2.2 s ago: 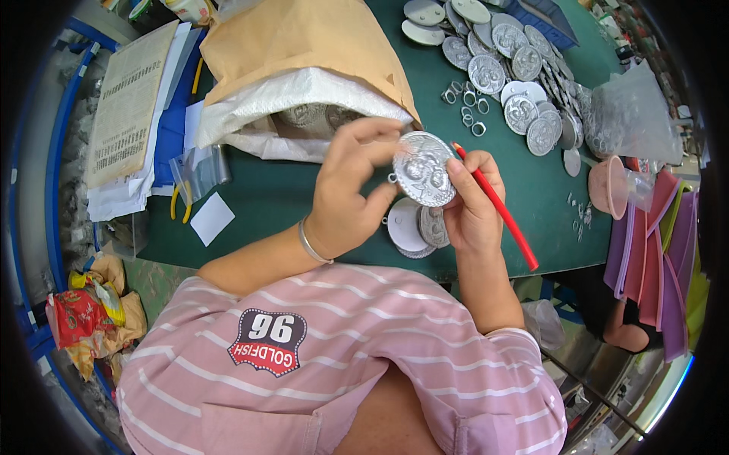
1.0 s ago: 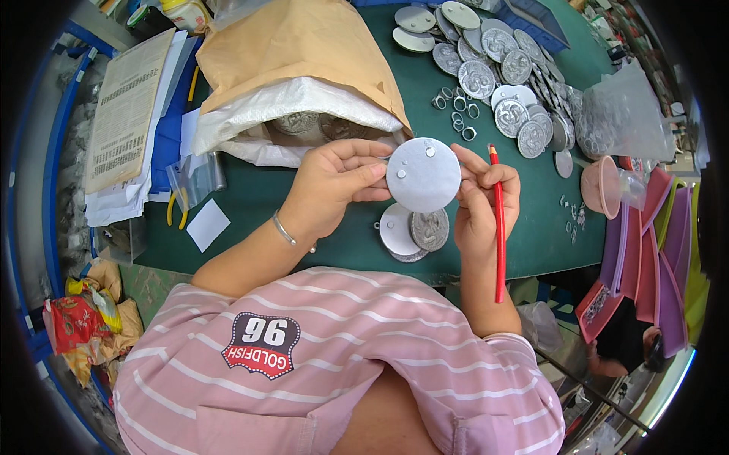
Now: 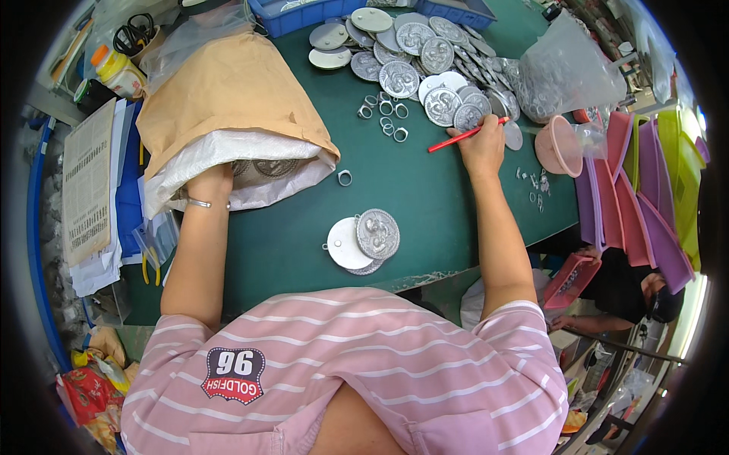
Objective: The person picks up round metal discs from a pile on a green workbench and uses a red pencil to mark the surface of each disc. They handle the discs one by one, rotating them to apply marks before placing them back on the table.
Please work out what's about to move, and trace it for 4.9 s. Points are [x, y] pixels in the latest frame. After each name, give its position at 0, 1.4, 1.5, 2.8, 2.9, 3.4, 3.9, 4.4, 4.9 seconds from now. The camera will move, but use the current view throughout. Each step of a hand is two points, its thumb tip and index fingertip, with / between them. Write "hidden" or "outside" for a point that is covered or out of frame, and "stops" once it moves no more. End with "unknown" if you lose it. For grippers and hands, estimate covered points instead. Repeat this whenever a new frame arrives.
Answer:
red pencil: [467, 134] [394, 241] [394, 241] [405, 232] [406, 234] [393, 236] [415, 234] [414, 228] [402, 237]
round embossed metal disc: [469, 116] [330, 204] [330, 204] [330, 200] [328, 202] [327, 206] [339, 201] [331, 204] [333, 205]
left hand: [199, 126]/[200, 115] [334, 219]/[329, 193] [334, 221]/[329, 193] [330, 212]/[327, 191] [327, 215]/[323, 200] [326, 215]/[328, 197] [326, 211]/[323, 200] [320, 202]/[318, 190] [330, 213]/[329, 193]
right hand: [455, 132]/[483, 123] [363, 208]/[396, 215] [363, 208]/[396, 215] [371, 199]/[403, 192] [370, 201]/[402, 197] [360, 209]/[395, 207] [377, 203]/[412, 198] [372, 199]/[402, 195] [372, 207]/[398, 204]

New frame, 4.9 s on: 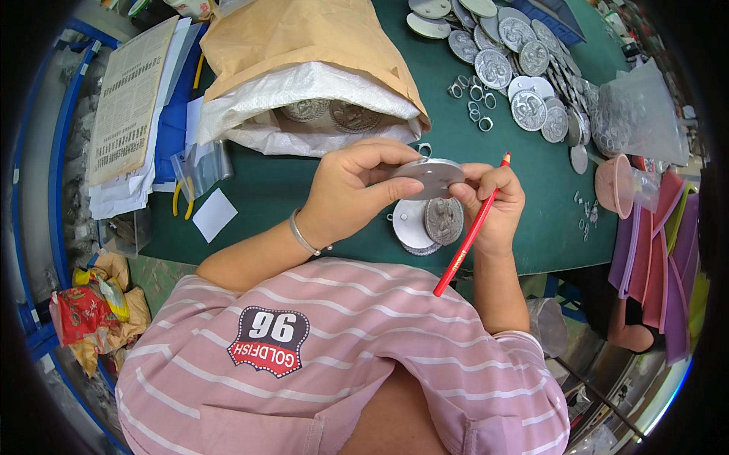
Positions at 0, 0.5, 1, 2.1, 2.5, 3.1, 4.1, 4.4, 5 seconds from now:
red pencil: [474, 229] [508, 223] [493, 231] [505, 232] [506, 219] [503, 247] [512, 221] [500, 231] [480, 98]
round embossed metal disc: [428, 179] [423, 175] [420, 177] [413, 190] [415, 194] [413, 181] [432, 160] [434, 157] hidden
left hand: [414, 184]/[417, 163] [403, 184]/[416, 165] [417, 176]/[417, 140] [414, 189]/[418, 175] [417, 193]/[419, 176] [406, 194]/[412, 168] [394, 151]/[409, 143] [393, 147]/[406, 145] [260, 78]/[275, 62]
right hand: [452, 189]/[478, 194] [501, 168]/[483, 155] [444, 187]/[471, 178] [449, 178]/[454, 183] [467, 158]/[473, 161] [472, 200]/[480, 198] [465, 170]/[481, 166] [463, 175]/[480, 178] [480, 78]/[500, 71]

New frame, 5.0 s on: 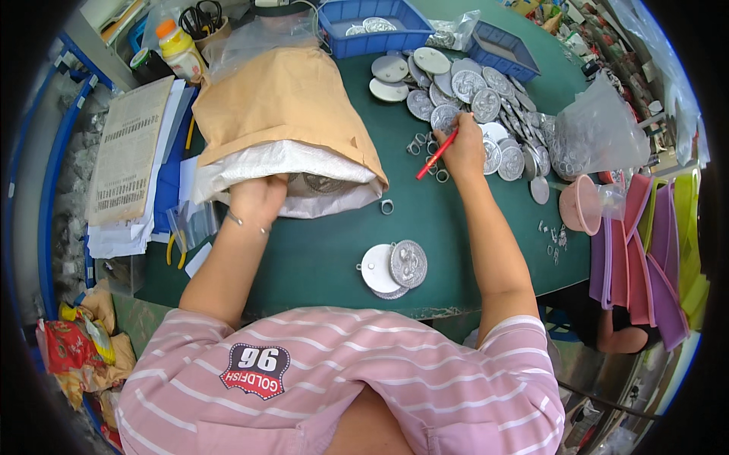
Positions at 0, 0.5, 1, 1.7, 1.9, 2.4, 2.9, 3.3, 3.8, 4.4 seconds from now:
red pencil: [439, 152] [438, 137] [438, 148] [465, 237] [449, 259] [475, 270] [451, 268] [465, 263] [463, 265] [430, 266]
round embossed metal disc: [447, 119] [442, 122] [439, 136] [420, 197] [402, 218] [369, 218] [369, 221] [367, 223] [362, 229] [360, 226]
left hand: [247, 147]/[259, 133] [363, 216]/[368, 204] [377, 226]/[384, 218] [372, 201]/[401, 226] [366, 194]/[404, 228] [361, 213]/[376, 217] [360, 217]/[375, 218] [359, 216]/[382, 204] [356, 222]/[381, 200] [368, 236]/[360, 206]
right hand: [438, 133]/[455, 124] [446, 132]/[454, 118] [438, 143]/[456, 129] [436, 200]/[471, 192] [421, 226]/[459, 217] [426, 233]/[439, 217] [395, 232]/[409, 237] [419, 232]/[430, 240] [409, 236]/[420, 241] [389, 238]/[409, 221]

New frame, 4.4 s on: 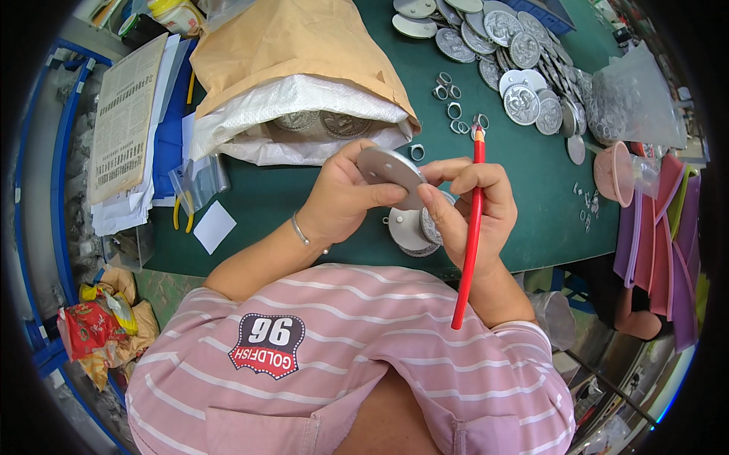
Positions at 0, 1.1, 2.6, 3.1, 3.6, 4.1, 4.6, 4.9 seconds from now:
red pencil: [473, 227] [516, 229] [489, 216] [502, 243] [489, 254] [492, 255] [499, 247] [494, 251]
left hand: [398, 187]/[388, 151] [403, 189]/[389, 162] [397, 184]/[393, 168] [389, 184]/[389, 170] [385, 183]/[389, 178] [389, 187]/[392, 183] stops
right hand: [424, 191]/[450, 171] [469, 174]/[472, 178] [460, 168]/[463, 154] [456, 196]/[460, 197] [440, 209]/[445, 210] [429, 207]/[435, 210] [443, 201]/[448, 205] [432, 201]/[441, 206]

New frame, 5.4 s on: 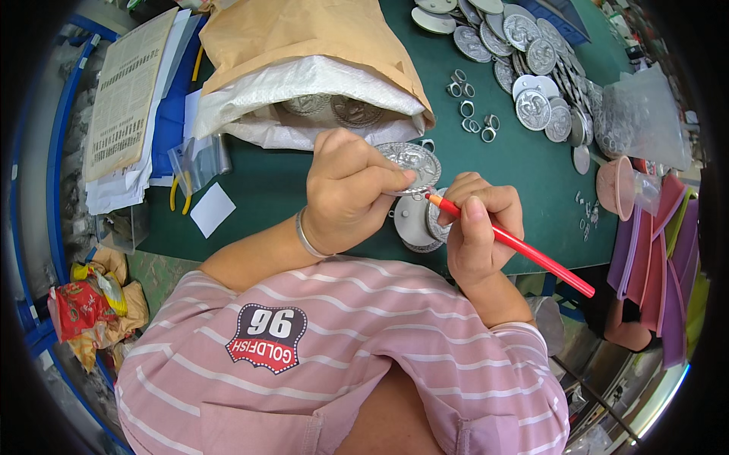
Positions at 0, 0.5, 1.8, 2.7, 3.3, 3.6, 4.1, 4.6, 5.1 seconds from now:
red pencil: [513, 241] [518, 220] [491, 223] [506, 214] [498, 207] [464, 229] [529, 126] [524, 122] [524, 215]
round embossed metal disc: [407, 168] [408, 175] [429, 162] [429, 172] [420, 155] [414, 153] hidden hidden hidden
round embossed metal disc: [533, 109] [533, 109] [533, 109] [533, 109] [533, 109] [533, 109] [533, 109] [533, 112] [475, 172]
left hand: [392, 179]/[407, 176] [398, 187]/[410, 190] [415, 178]/[416, 138] [407, 165]/[432, 166] [368, 113]/[413, 123] [368, 123]/[413, 146] [245, 33]/[260, 21] [407, 159]/[411, 147] [434, 152]/[453, 197]
right hand: [471, 201]/[469, 206] [466, 191]/[466, 207] [452, 168]/[479, 173] [460, 164]/[478, 153] [456, 157]/[468, 154] [429, 184]/[449, 186] [529, 116]/[551, 112] [527, 108]/[545, 108] [502, 170]/[527, 164]

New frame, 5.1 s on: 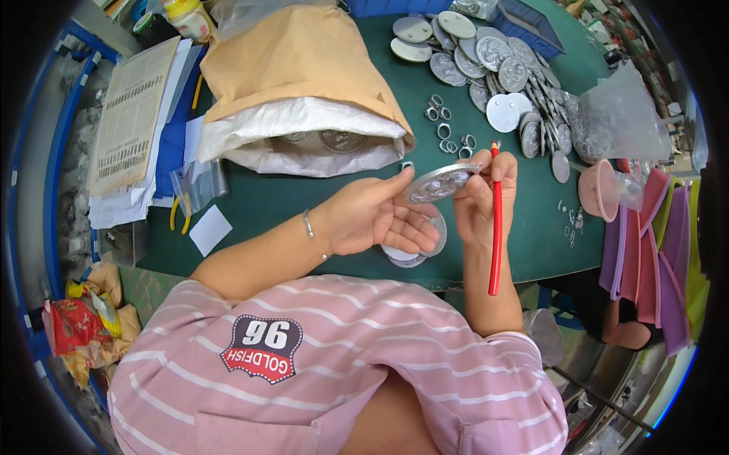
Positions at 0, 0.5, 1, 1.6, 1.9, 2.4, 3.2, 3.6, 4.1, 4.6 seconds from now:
red pencil: [497, 221] [493, 226] [467, 245] [483, 240] [470, 241] [498, 222] [503, 218] [484, 228] [481, 235] [482, 225]
round embossed metal disc: [442, 182] [416, 170] [402, 183] [417, 184] [411, 184] [413, 178] [412, 173] [411, 172] [412, 174] [403, 181]
left hand: [410, 171]/[431, 211] [408, 173]/[409, 146] [396, 191]/[386, 178] [397, 202]/[397, 184] [393, 193]/[395, 182] [396, 201]/[399, 167] [376, 165]/[395, 154] [380, 164]/[395, 149] [380, 170]/[392, 157] [378, 167]/[391, 159]
right hand: [471, 181]/[497, 174] [455, 176]/[476, 177] [428, 196]/[461, 208] [444, 194]/[476, 200] [430, 198]/[465, 203] [447, 179]/[474, 183] [461, 170]/[475, 176] [451, 178]/[476, 183] [444, 188]/[474, 192] [436, 188]/[464, 189]

